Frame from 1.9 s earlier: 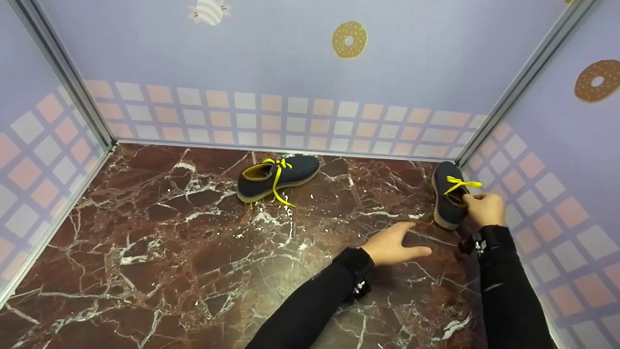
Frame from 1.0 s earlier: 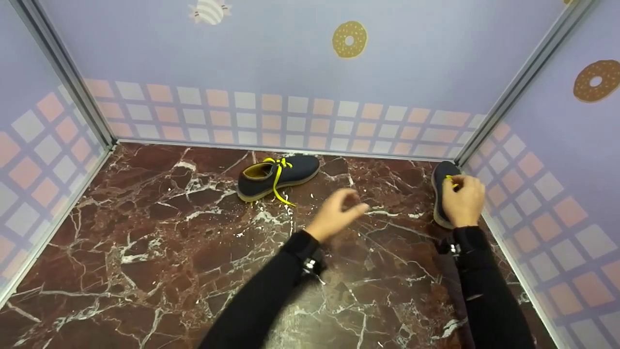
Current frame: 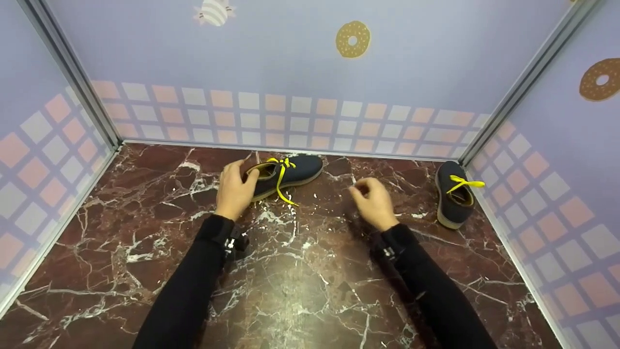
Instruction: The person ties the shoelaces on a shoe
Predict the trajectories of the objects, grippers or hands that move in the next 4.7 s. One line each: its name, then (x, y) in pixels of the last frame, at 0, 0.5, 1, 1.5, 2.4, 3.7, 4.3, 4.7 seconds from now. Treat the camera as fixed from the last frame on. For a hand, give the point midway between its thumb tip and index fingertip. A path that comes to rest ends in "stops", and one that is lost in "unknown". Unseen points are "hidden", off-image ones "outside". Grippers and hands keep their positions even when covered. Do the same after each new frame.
navy shoe with yellow laces: (281, 177) (285, 181) (293, 187) (294, 188) (302, 218) (307, 250) stops
yellow shoelace: (284, 167) (288, 169) (294, 174) (294, 174) (303, 203) (307, 234) stops
left hand: (247, 161) (255, 174) (278, 186) (280, 191) (290, 223) (293, 251) (293, 231) (298, 230)
right hand: (349, 183) (318, 187) (302, 186) (300, 186) (312, 219) (321, 251) (323, 246) (323, 244)

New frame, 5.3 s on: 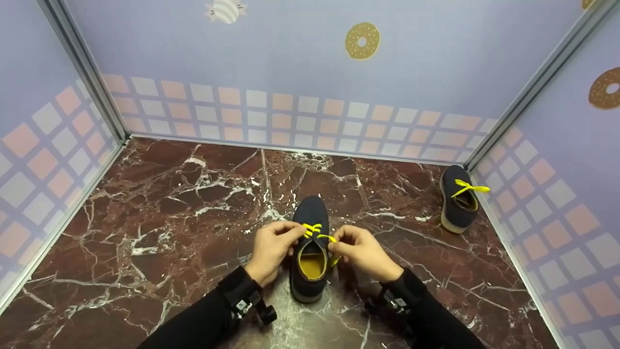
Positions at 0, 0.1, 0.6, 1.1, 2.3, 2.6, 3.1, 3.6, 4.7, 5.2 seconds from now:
left hand: (302, 225) (301, 224) (301, 225) (301, 225) (293, 225) (291, 222) (301, 227) (301, 228) (284, 203) (289, 201)
right hand: (328, 243) (328, 242) (326, 243) (326, 248) (341, 222) (332, 235) (324, 231) (316, 234) (339, 213) (346, 205)

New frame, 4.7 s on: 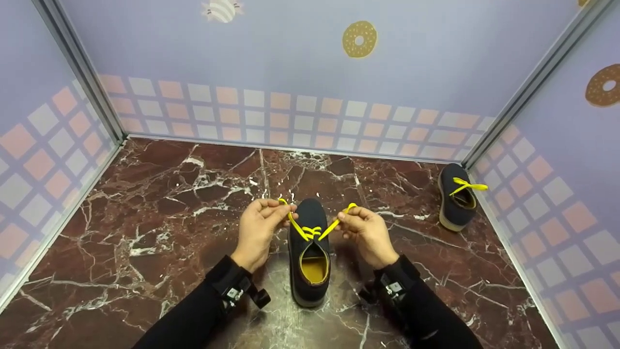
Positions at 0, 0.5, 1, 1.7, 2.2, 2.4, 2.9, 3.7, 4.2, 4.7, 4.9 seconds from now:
left hand: (282, 203) (287, 200) (270, 185) (265, 178) (276, 177) (283, 177) (297, 183) (320, 199) (324, 204) stops
right hand: (337, 212) (344, 204) (344, 206) (351, 194) (350, 186) (348, 185) (346, 179) (332, 174) stops

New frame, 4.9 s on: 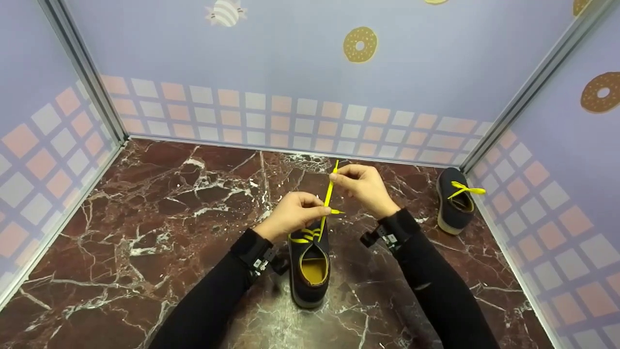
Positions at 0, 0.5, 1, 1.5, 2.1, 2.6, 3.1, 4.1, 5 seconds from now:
right hand: (328, 174) (333, 173) (334, 194) (328, 208) (347, 200) (356, 195) (356, 195) (338, 207) (334, 216)

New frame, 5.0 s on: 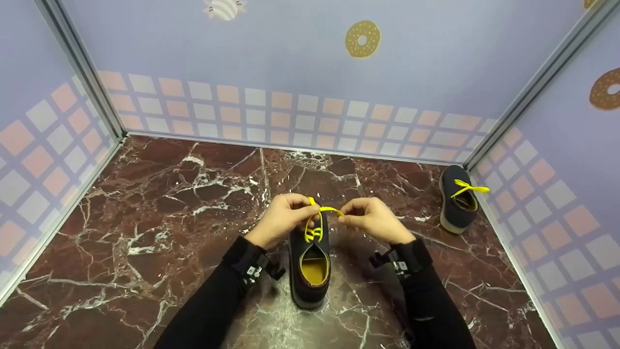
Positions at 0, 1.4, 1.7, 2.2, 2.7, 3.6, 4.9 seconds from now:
left hand: (316, 207) (315, 208) (315, 208) (315, 207) (314, 208) (309, 216) (301, 223)
right hand: (335, 216) (326, 219) (327, 219) (322, 221) (328, 219) (318, 229) (313, 235)

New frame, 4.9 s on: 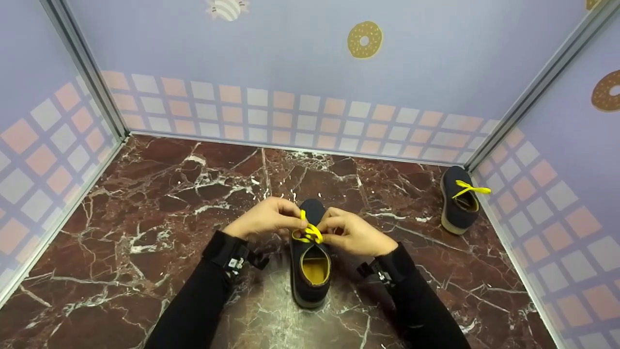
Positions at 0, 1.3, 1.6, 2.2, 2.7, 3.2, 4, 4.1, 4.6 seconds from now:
left hand: (302, 223) (306, 221) (305, 217) (295, 227) (297, 223) (294, 219) (281, 228) (279, 229) (272, 226)
right hand: (314, 235) (336, 213) (347, 210) (349, 217) (323, 232) (331, 232) (341, 230) (342, 230) (347, 234)

